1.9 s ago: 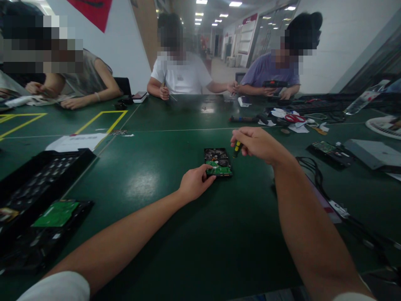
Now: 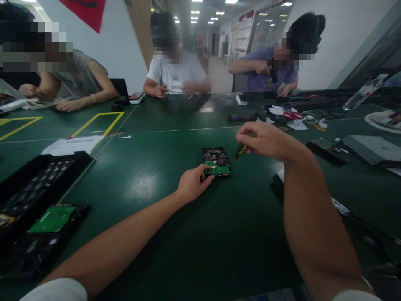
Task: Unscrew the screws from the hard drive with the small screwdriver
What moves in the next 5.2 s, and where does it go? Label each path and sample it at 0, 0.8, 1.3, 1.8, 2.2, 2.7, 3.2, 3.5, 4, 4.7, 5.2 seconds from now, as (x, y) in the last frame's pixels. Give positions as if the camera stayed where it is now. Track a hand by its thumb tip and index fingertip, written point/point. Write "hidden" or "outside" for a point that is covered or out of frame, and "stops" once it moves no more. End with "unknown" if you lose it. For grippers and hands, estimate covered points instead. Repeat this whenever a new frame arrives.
left hand: (212, 176)/(211, 169) (210, 173)/(209, 166) (211, 173)/(207, 164) (210, 173)/(208, 161) (211, 173)/(207, 162) (210, 173)/(207, 163) (211, 172)/(206, 163) (211, 173)/(207, 162) (211, 173)/(208, 161) (213, 175)/(209, 164) (210, 172)/(205, 162)
right hand: (237, 139)/(239, 141) (236, 137)/(236, 138) (235, 144)/(235, 144) (238, 153)/(234, 152) (237, 153)/(235, 151) (236, 153)/(234, 151) (236, 153)/(233, 153) (238, 154)/(234, 152) (237, 156)/(233, 156) (238, 156)/(234, 156) (234, 152)/(230, 152)

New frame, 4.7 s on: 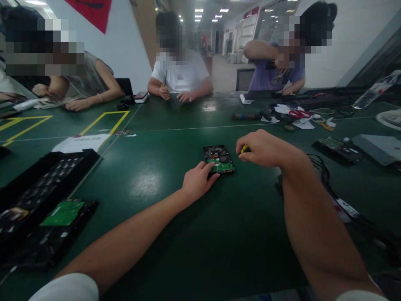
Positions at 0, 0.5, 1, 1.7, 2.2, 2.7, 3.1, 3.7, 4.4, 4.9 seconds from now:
small black and yellow screwdriver: (243, 150) (239, 147) (235, 142) (235, 142) (235, 144) (235, 143) (234, 143) (236, 146) (236, 144) (233, 144)
right hand: (243, 155)/(239, 155) (239, 151)/(234, 151) (230, 143)/(230, 139) (233, 133)/(232, 136) (232, 134)/(232, 138) (237, 134)/(236, 135) (234, 133)/(233, 137) (236, 135)/(236, 137) (234, 136)/(238, 138) (236, 136)/(228, 135)

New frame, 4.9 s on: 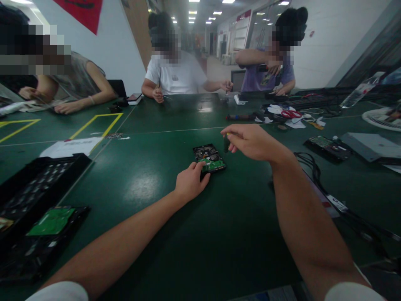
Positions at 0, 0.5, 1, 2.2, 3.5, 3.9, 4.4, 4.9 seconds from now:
right hand: (229, 136)/(221, 136) (228, 138)/(227, 138) (228, 137)/(223, 137) (228, 138)/(224, 138) (228, 138)/(230, 139) (227, 134)/(225, 139) (226, 138)/(230, 139) (225, 137)/(228, 139)

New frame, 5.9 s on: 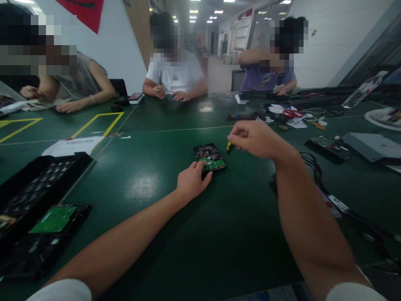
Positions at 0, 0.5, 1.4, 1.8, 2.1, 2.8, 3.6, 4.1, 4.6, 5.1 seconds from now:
right hand: (228, 138)/(233, 141) (228, 137)/(229, 140) (230, 135)/(225, 136) (230, 137)/(229, 137) (231, 137)/(231, 137) (227, 139)/(226, 138) (227, 137)/(222, 137) (227, 138)/(228, 137) (226, 139)/(221, 136) (229, 139)/(229, 138)

